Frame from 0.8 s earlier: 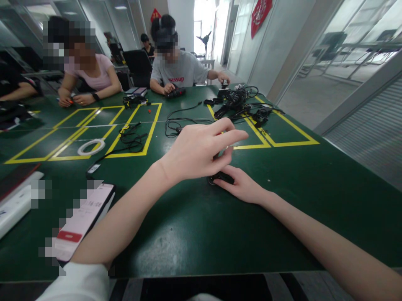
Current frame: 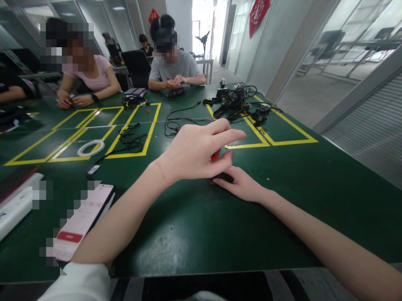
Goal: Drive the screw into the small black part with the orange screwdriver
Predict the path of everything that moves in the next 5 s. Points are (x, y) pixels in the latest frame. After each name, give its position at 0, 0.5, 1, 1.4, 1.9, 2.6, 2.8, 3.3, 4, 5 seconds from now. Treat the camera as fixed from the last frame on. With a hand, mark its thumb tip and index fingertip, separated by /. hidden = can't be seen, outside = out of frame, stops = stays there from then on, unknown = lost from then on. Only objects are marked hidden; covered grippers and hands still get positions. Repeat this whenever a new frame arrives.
orange and black screwdriver: (215, 155) (215, 157) (217, 149) (219, 146) (218, 145) (219, 149) (219, 151) (219, 157) hidden hidden
left hand: (228, 150)/(240, 138) (224, 150)/(242, 143) (222, 149)/(238, 147) (222, 150)/(240, 146) (223, 144)/(244, 138) (224, 148)/(243, 143) (225, 146)/(242, 141) (228, 146)/(243, 141) (229, 144)/(243, 136) (224, 144)/(239, 141)

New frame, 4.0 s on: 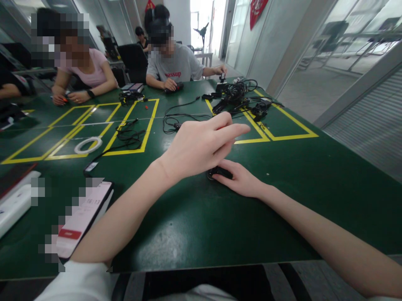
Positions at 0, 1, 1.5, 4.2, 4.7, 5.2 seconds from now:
left hand: (229, 138)/(243, 131) (224, 139)/(239, 135) (223, 136)/(240, 133) (225, 137)/(237, 135) (224, 135)/(238, 133) (223, 138)/(242, 133)

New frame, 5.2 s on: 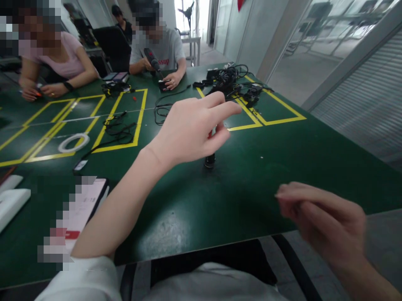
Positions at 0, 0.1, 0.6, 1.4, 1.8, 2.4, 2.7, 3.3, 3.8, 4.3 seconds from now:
orange and black screwdriver: (211, 134) (212, 133) (215, 130) (225, 126) (214, 131) (211, 127) (207, 128) (214, 130) (211, 125) (210, 130)
left hand: (219, 124)/(237, 118) (219, 124)/(238, 117) (223, 129)/(239, 125) (241, 108)/(232, 125) (231, 117)/(224, 124) (229, 110)/(217, 118) (228, 114)/(225, 113) (229, 114)/(226, 120) (220, 106)/(227, 110) (227, 116)/(222, 116)
right hand: (296, 198)/(272, 199) (280, 171)/(272, 183) (259, 148)/(252, 131) (207, 165)/(203, 163) (207, 166)/(201, 160) stops

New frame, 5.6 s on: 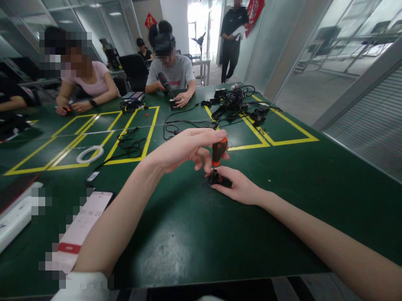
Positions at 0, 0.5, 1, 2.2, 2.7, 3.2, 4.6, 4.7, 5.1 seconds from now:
orange and black screwdriver: (219, 151) (218, 150) (217, 149) (211, 161) (215, 151) (208, 155) hidden hidden (217, 153)
left hand: (234, 136)/(227, 150) (234, 134)/(226, 155) (231, 126)/(227, 154) (219, 135)/(232, 144) (226, 134)/(228, 150) (227, 133)/(213, 145) (227, 146)/(236, 149) (225, 151)/(232, 151) (223, 147)/(233, 141)

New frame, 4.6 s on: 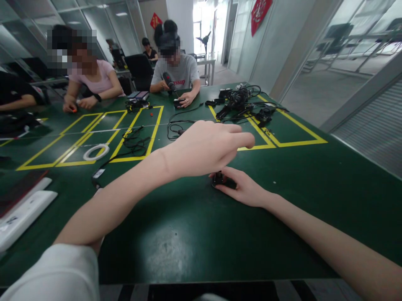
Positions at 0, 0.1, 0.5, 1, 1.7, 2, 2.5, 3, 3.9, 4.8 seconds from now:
orange and black screwdriver: hidden hidden (222, 154) (218, 154) (221, 157) (221, 160) (219, 157) (217, 160) (218, 155) (221, 153)
left hand: (233, 146)/(241, 150) (230, 151)/(237, 151) (228, 147)/(238, 141) (222, 148)/(237, 142) (226, 150)/(241, 144) (232, 156)/(244, 144) (222, 154)/(246, 141) (217, 158)/(251, 142) (223, 150)/(242, 145) (227, 141)/(233, 143)

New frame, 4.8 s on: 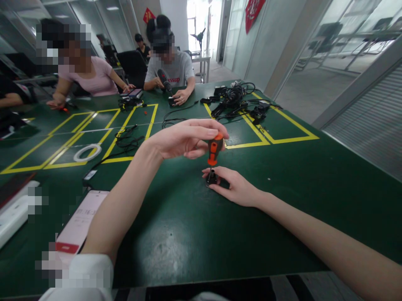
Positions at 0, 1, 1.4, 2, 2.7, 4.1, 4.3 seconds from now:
left hand: (221, 138)/(227, 140) (227, 142)/(211, 140) (229, 129)/(209, 146) (222, 147)/(242, 132) (216, 150)/(238, 144) (218, 148)/(240, 136) (216, 147)/(242, 135)

